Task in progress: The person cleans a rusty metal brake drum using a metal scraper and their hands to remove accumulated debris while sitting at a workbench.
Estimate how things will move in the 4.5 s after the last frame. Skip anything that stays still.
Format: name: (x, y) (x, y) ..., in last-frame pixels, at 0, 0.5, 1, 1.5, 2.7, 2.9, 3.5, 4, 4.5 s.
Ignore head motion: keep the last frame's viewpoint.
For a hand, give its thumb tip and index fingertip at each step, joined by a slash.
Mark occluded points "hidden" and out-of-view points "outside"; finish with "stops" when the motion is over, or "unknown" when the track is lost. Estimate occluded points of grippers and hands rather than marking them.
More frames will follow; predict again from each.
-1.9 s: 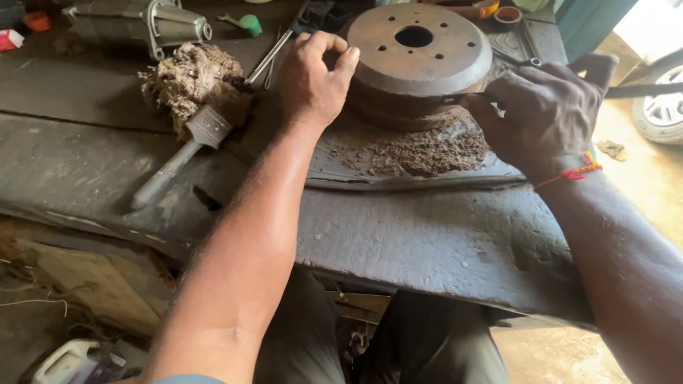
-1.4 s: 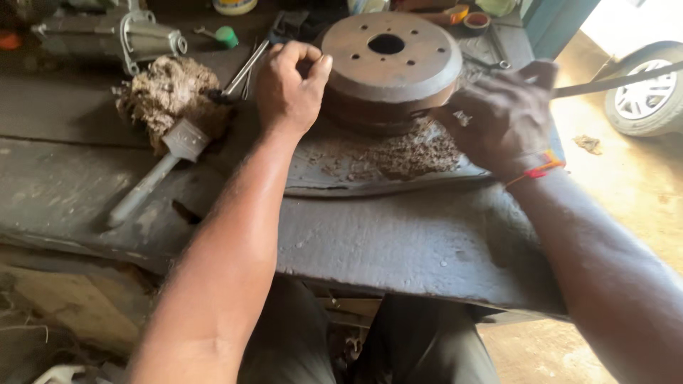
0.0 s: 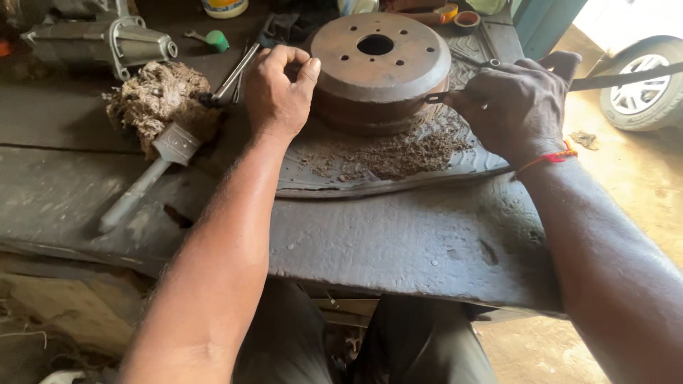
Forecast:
long flat metal scraper blade: (576, 84) (586, 87) (562, 90) (585, 96) (567, 146) (543, 152) (540, 150) (582, 135) (586, 122)
right hand: (452, 101)/(473, 105) (454, 101)/(482, 104) (437, 118)/(467, 117) (453, 105)/(481, 106) (430, 115)/(459, 132) (406, 133)/(444, 155) (424, 113)/(414, 105) (450, 133)/(454, 105) (454, 130)/(452, 118)

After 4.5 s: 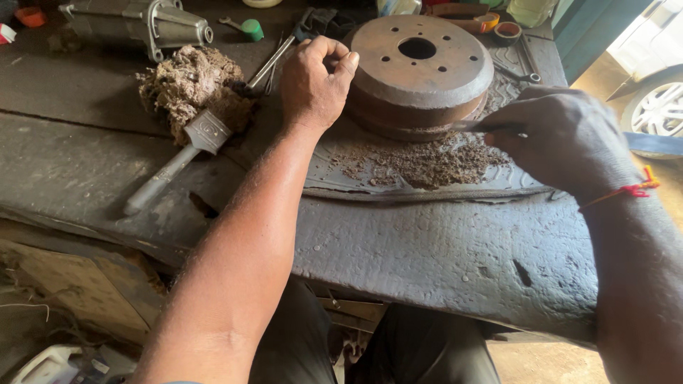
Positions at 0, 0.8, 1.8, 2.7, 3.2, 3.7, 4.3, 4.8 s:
rusty metal brake drum: (418, 73) (423, 70) (425, 70) (426, 70) (423, 93) (418, 87) (449, 79) (437, 83)
long flat metal scraper blade: (630, 141) (645, 137) (616, 116) (626, 119) (613, 173) (598, 185) (597, 182) (617, 170)
left hand: (355, 53)/(343, 58) (356, 52)/(345, 55) (360, 52)/(348, 53) (365, 54)/(349, 50) (433, 89)/(416, 61) (469, 75)/(428, 32) (470, 80)/(448, 45) (456, 49)/(433, 36)
right hand: (486, 139)/(484, 126) (492, 131)/(492, 120) (473, 132)/(470, 121) (473, 133)/(471, 121) (516, 109)/(520, 102) (514, 106)/(521, 100) (521, 103)/(529, 92) (537, 100)/(533, 89)

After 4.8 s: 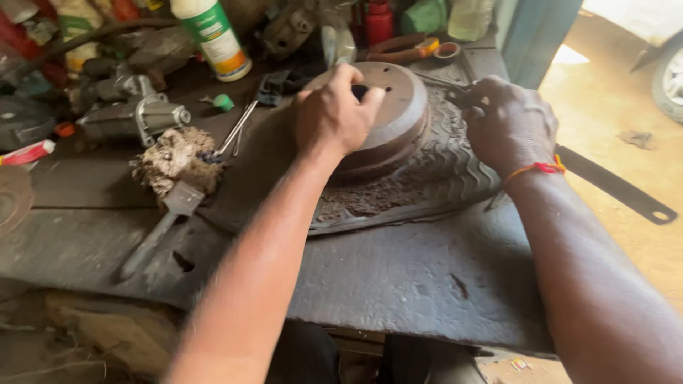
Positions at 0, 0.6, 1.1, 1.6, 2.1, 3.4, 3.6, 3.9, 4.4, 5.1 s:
rusty metal brake drum: (371, 117) (366, 115) (360, 117) stops
long flat metal scraper blade: (566, 158) (552, 150) (547, 166) (546, 175) (566, 174) (530, 134) (539, 128) (519, 152) (498, 154) (494, 113)
left hand: (375, 87)/(358, 80) (364, 91)/(352, 89) (361, 89)/(349, 88) (362, 89)/(351, 88) (362, 94)/(351, 92) (357, 95)/(347, 94) (362, 92)/(351, 90) (359, 90)/(349, 88) (352, 85)/(342, 88) (342, 85)/(334, 88)
right hand: (469, 109)/(466, 99) (452, 119)/(437, 105) (444, 129)/(431, 118) (436, 139)/(427, 130) (450, 134)/(445, 129) (426, 138)/(427, 139) (441, 129)/(436, 127) (433, 150)/(419, 148) (407, 158)/(401, 157) (416, 138)/(408, 141)

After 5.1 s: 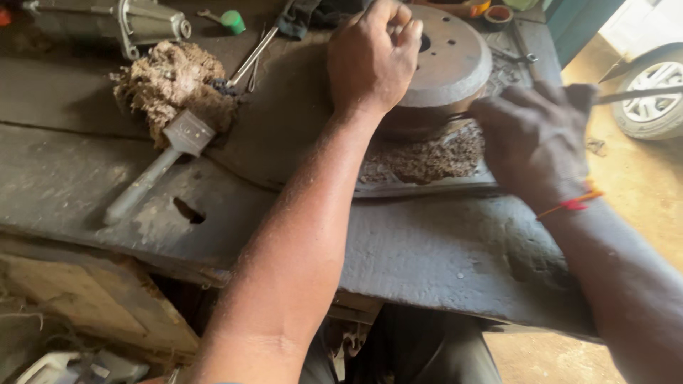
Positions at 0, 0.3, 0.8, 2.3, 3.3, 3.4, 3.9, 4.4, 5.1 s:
long flat metal scraper blade: (598, 100) (627, 100) (610, 98) (602, 109) (616, 107) (624, 99) (589, 101) (602, 94) (629, 134)
left hand: (415, 24)/(402, 25) (411, 20)/(397, 22) (413, 16)/(399, 19) (397, 20)/(387, 26) (404, 21)/(392, 25) (405, 23)/(393, 27) (399, 22)/(391, 28) (405, 18)/(395, 22) (408, 19)/(397, 25)
right hand: (486, 110)/(473, 113) (495, 98)/(499, 114) (484, 118)/(485, 126) (477, 104)/(479, 112) (487, 117)/(490, 119) (497, 102)/(496, 109) (478, 127)/(473, 116) (475, 108)/(475, 105) (513, 105)/(517, 95)

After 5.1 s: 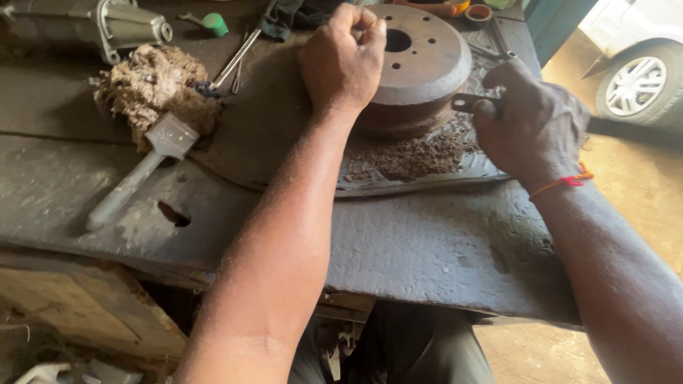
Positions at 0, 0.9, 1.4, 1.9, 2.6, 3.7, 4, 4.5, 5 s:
long flat metal scraper blade: (596, 126) (598, 147) (567, 156) (540, 147) (524, 141) (560, 145) (567, 156) (565, 159) (572, 149)
left hand: (380, 19)/(371, 25) (378, 22)/(366, 28) (380, 22)/(367, 30) (381, 20)/(369, 25) (367, 8)/(360, 14) (379, 17)/(368, 21) (380, 18)/(371, 19) (376, 22)/(367, 24) (376, 23)/(367, 27)
right hand: (486, 101)/(490, 92) (468, 108)/(476, 102) (436, 132)/(446, 134) (402, 135)/(408, 130) (389, 135)/(394, 136) (436, 111)/(446, 113) (433, 106)/(439, 105) (441, 105)/(451, 106) (446, 110)/(454, 110)

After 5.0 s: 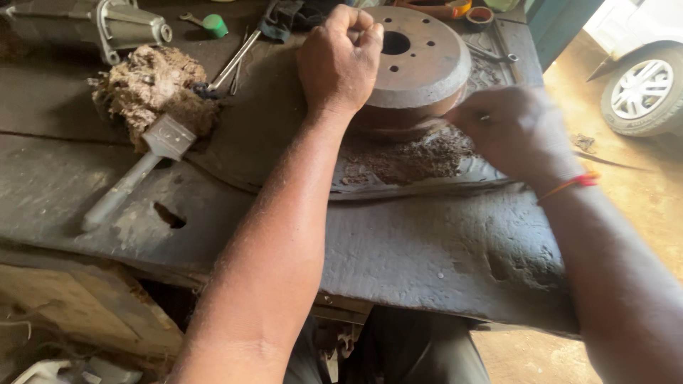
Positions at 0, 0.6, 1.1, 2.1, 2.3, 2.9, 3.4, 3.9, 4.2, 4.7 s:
long flat metal scraper blade: (576, 153) (587, 135) (587, 121) (584, 134) (574, 139) (586, 108) (570, 124) (577, 123) (543, 133) (563, 141)
right hand: (449, 113)/(457, 113) (455, 116)/(468, 105) (469, 105)/(478, 105) (483, 101)/(486, 94) (464, 113)/(470, 118) (472, 97)/(479, 103) (457, 111)/(467, 113) (464, 108)/(476, 111) (423, 123)/(431, 116) (448, 109)/(460, 112)

